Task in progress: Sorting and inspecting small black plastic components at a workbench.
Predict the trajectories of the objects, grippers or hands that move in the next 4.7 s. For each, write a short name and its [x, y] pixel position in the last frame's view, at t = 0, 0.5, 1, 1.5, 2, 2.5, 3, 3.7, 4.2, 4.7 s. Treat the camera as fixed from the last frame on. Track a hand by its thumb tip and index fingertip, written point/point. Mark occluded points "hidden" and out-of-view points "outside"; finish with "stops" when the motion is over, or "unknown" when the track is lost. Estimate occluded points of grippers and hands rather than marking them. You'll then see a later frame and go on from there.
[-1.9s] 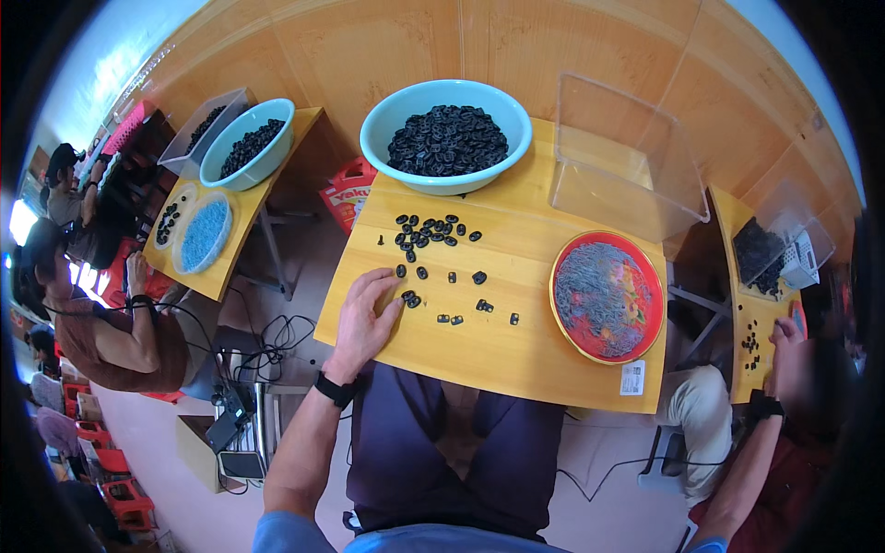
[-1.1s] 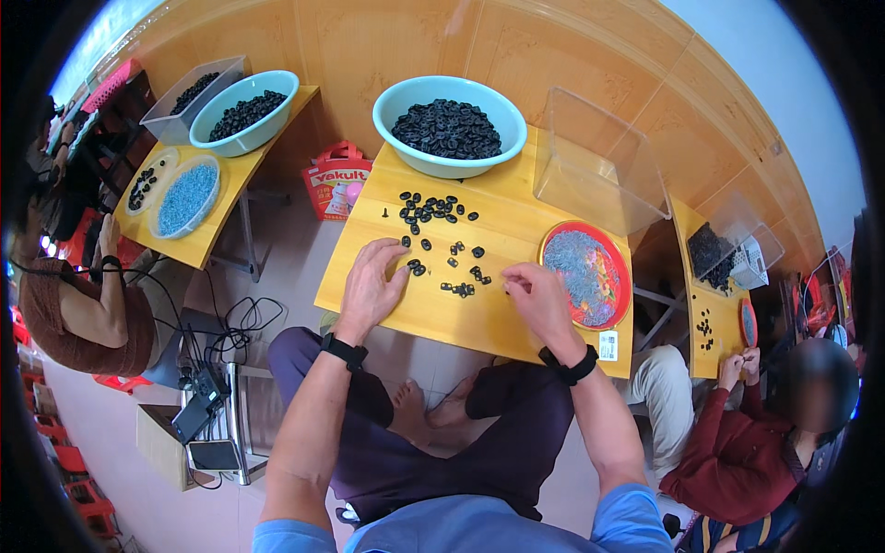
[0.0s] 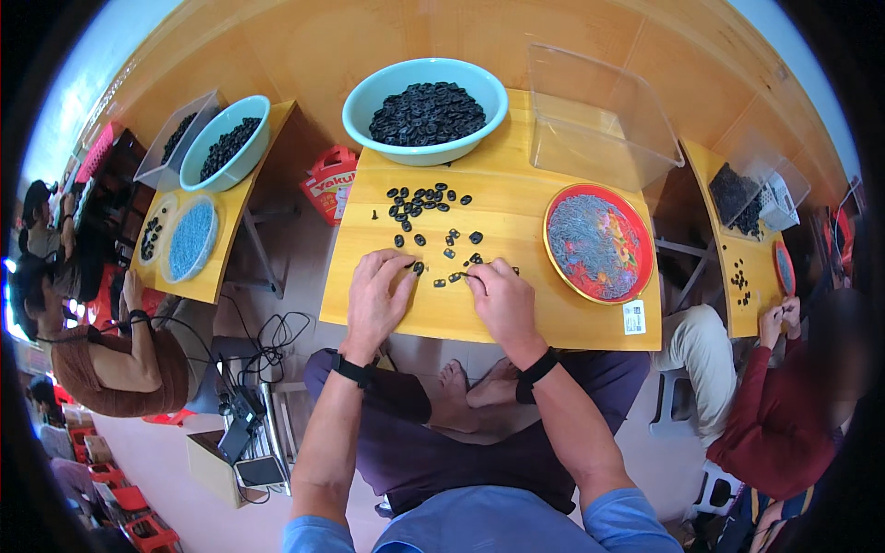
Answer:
tiny metal spring: hidden hidden hidden hidden hidden hidden hidden hidden [522, 277] [475, 288]
left hand: [414, 277]/[414, 261] [450, 290]/[451, 280] [454, 295]/[455, 286] [454, 291]/[453, 283] [460, 292]/[458, 281] [452, 290]/[451, 280] [454, 286]/[454, 275] [454, 287]/[455, 277] [461, 289]/[461, 278] [463, 293]/[461, 283]
right hand: [471, 280]/[474, 272] [469, 288]/[470, 283] [469, 289]/[468, 287] [591, 261]/[592, 257] [587, 274]/[591, 270] [584, 270]/[583, 267] [605, 256]/[603, 255] [591, 266]/[590, 266] [533, 277]/[530, 270] [480, 284]/[480, 274]

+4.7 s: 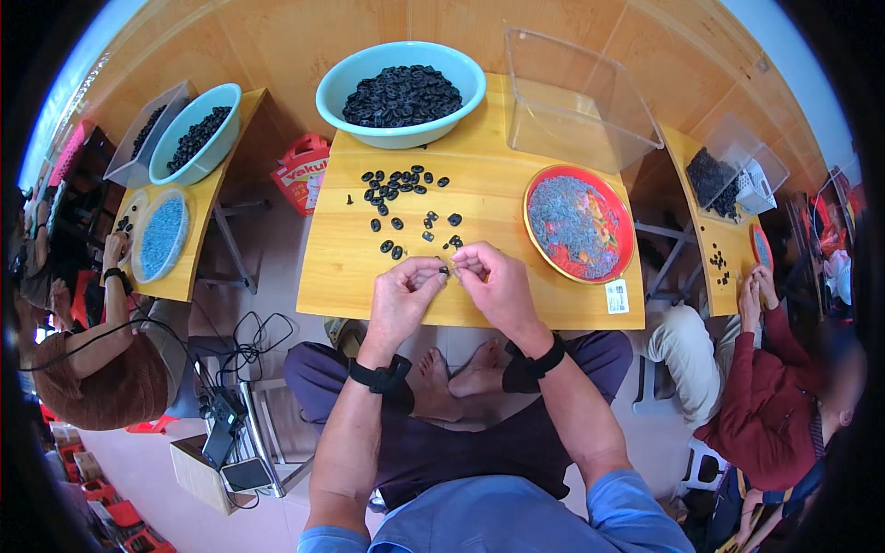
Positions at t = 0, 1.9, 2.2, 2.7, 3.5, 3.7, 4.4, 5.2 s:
black oval plastic shell: [397, 253] [388, 246] [392, 249] [455, 261] [449, 268] [449, 269] [448, 271] [447, 293]
small black plastic insert: [444, 270] [375, 243] [382, 246] [435, 266] [440, 274] [442, 274] [444, 274] [445, 293]
left hand: [442, 277]/[440, 267] [372, 245]/[370, 239] [382, 249]/[381, 243] [432, 271]/[428, 263] [435, 274]/[434, 266] [438, 275]/[435, 268] [438, 276]/[435, 268] [447, 306]/[445, 284]
right hand: [460, 267]/[460, 257] [406, 252]/[410, 240] [409, 256]/[410, 246] [462, 266]/[455, 254] [457, 273]/[448, 263] [456, 272]/[448, 264] [458, 274]/[448, 266] [454, 286]/[454, 273]

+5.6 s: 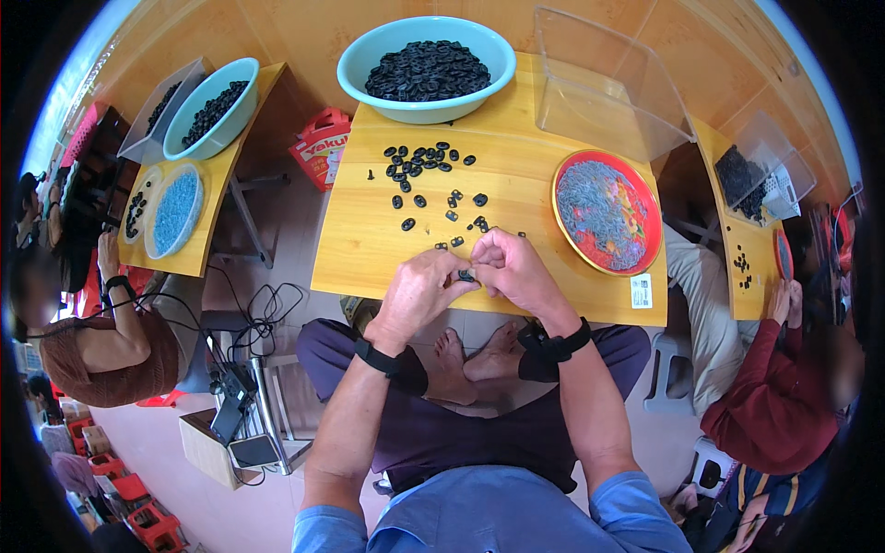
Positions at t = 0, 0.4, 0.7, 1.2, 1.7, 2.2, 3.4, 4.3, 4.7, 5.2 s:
small black plastic insert: [465, 275] [474, 277] [483, 278] hidden hidden hidden hidden hidden hidden hidden
small black plastic insert: hidden hidden hidden [456, 246] [457, 251] [450, 247] [410, 230] [416, 234] [439, 241] [446, 249]
tiny metal spring: hidden hidden hidden hidden hidden hidden hidden hidden [544, 229] [457, 250]
left hand: [468, 286]/[462, 271] [468, 294]/[459, 282] [472, 291]/[467, 274] [405, 230]/[400, 221] [426, 237]/[424, 231] [447, 253]/[446, 245] [414, 234]/[411, 226] [413, 239]/[411, 230] [438, 245]/[437, 235] [443, 255]/[442, 247]
right hand: [472, 268]/[475, 258] [472, 281]/[475, 273] [486, 272]/[484, 267] [476, 191]/[466, 185] [467, 244]/[465, 238] [459, 243]/[458, 244] [565, 190]/[561, 192] [594, 238]/[589, 238] [553, 227]/[549, 219] [464, 247]/[463, 237]

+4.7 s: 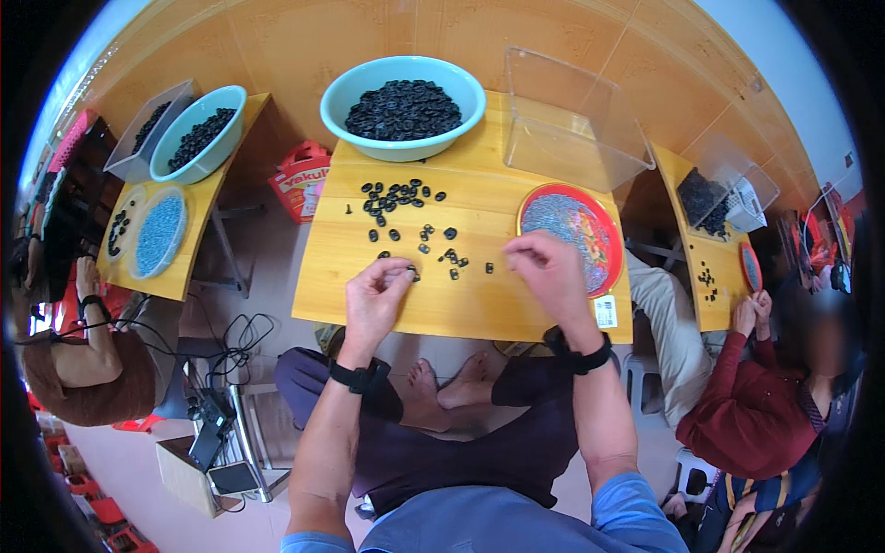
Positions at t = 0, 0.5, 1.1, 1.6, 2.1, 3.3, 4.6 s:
black oval plastic shell: [384, 254] [384, 254] [384, 254] [384, 254] [384, 254] [432, 257] [436, 263]
small black plastic insert: [411, 268] [417, 276] [420, 278] [418, 275] [419, 276] [393, 254] [420, 268]
tiny metal spring: [507, 254] [427, 277] [426, 279] [426, 277] hidden hidden hidden
left hand: [409, 272]/[408, 264] [415, 282]/[413, 274] [416, 284]/[414, 276] [415, 280]/[415, 272] [417, 282]/[415, 274] [394, 260]/[389, 250] [419, 273]/[415, 266]
right hand: [516, 252]/[512, 245] [434, 274]/[432, 265] [434, 275]/[432, 267] [434, 276]/[431, 269] [433, 273]/[432, 269] [441, 255]/[437, 248] [442, 265]/[439, 258]

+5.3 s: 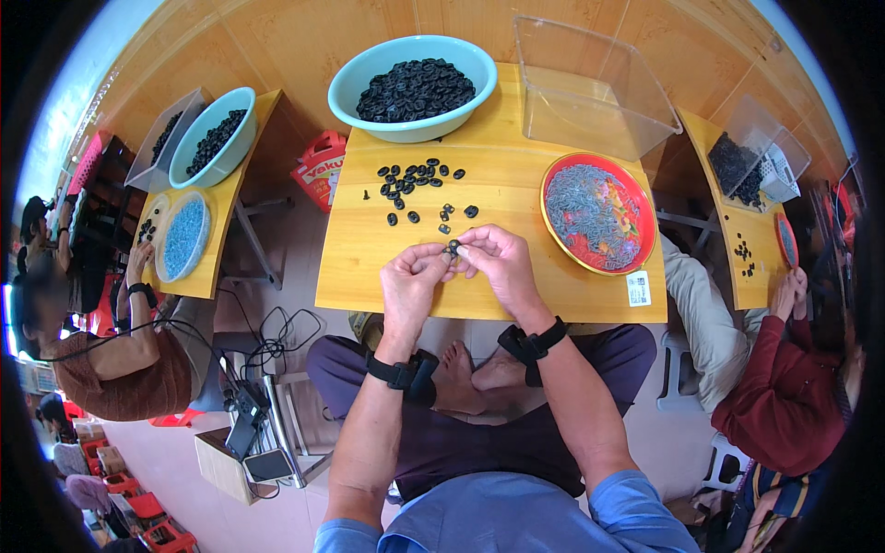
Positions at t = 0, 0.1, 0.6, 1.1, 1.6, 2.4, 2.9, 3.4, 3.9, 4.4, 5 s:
black oval plastic shell: [454, 246] [454, 245] [454, 249] [454, 248] [450, 265] [446, 276] hidden hidden hidden hidden hidden
small black plastic insert: hidden hidden hidden hidden hidden hidden [442, 227] [445, 233] [434, 247] stops
left hand: [444, 254]/[444, 249] [445, 254]/[445, 249] [445, 254]/[443, 250] [445, 254]/[443, 250] [457, 281]/[448, 254] [455, 286]/[446, 277] [439, 262]/[436, 251] [404, 243]/[404, 238] [427, 253]/[425, 246] stops
right hand: [465, 246]/[461, 241] [464, 247]/[460, 242] [464, 247]/[461, 244] [464, 247]/[460, 243] [456, 260]/[458, 249] [456, 276]/[456, 268] [472, 110]/[463, 97] [458, 230]/[455, 229] [444, 250]/[447, 244] [448, 253]/[446, 248] [602, 236]/[596, 233]

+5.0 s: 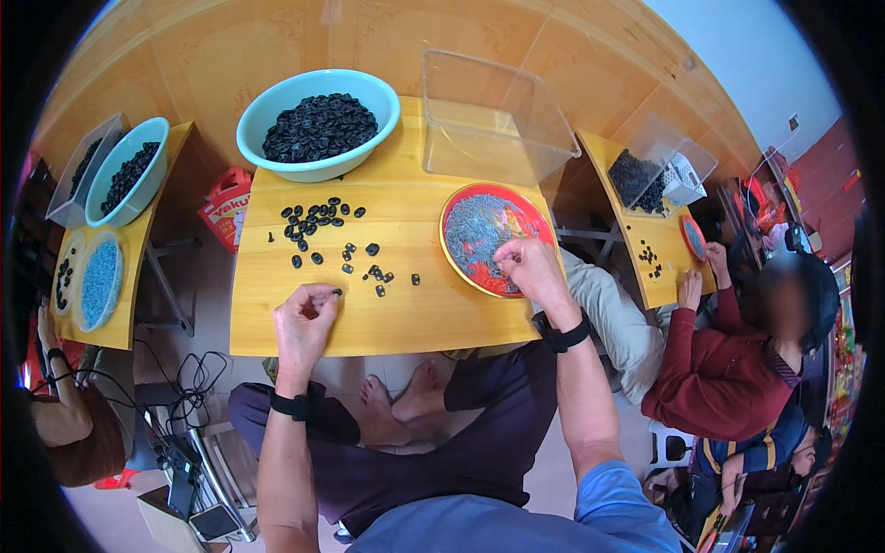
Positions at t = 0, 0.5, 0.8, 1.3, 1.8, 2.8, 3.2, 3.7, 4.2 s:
left hand: [333, 298]/[330, 290] [334, 299]/[331, 292] [335, 298]/[332, 292] [337, 297]/[333, 291] [337, 297]/[334, 292] [346, 302]/[345, 293] stops
right hand: [505, 261]/[498, 259] [491, 262]/[489, 260] [488, 258]/[485, 257] [495, 252]/[494, 256] [488, 260]/[486, 261] [366, 294]/[365, 288] [365, 295]/[366, 289] [366, 296]/[367, 290] [363, 296]/[360, 289]

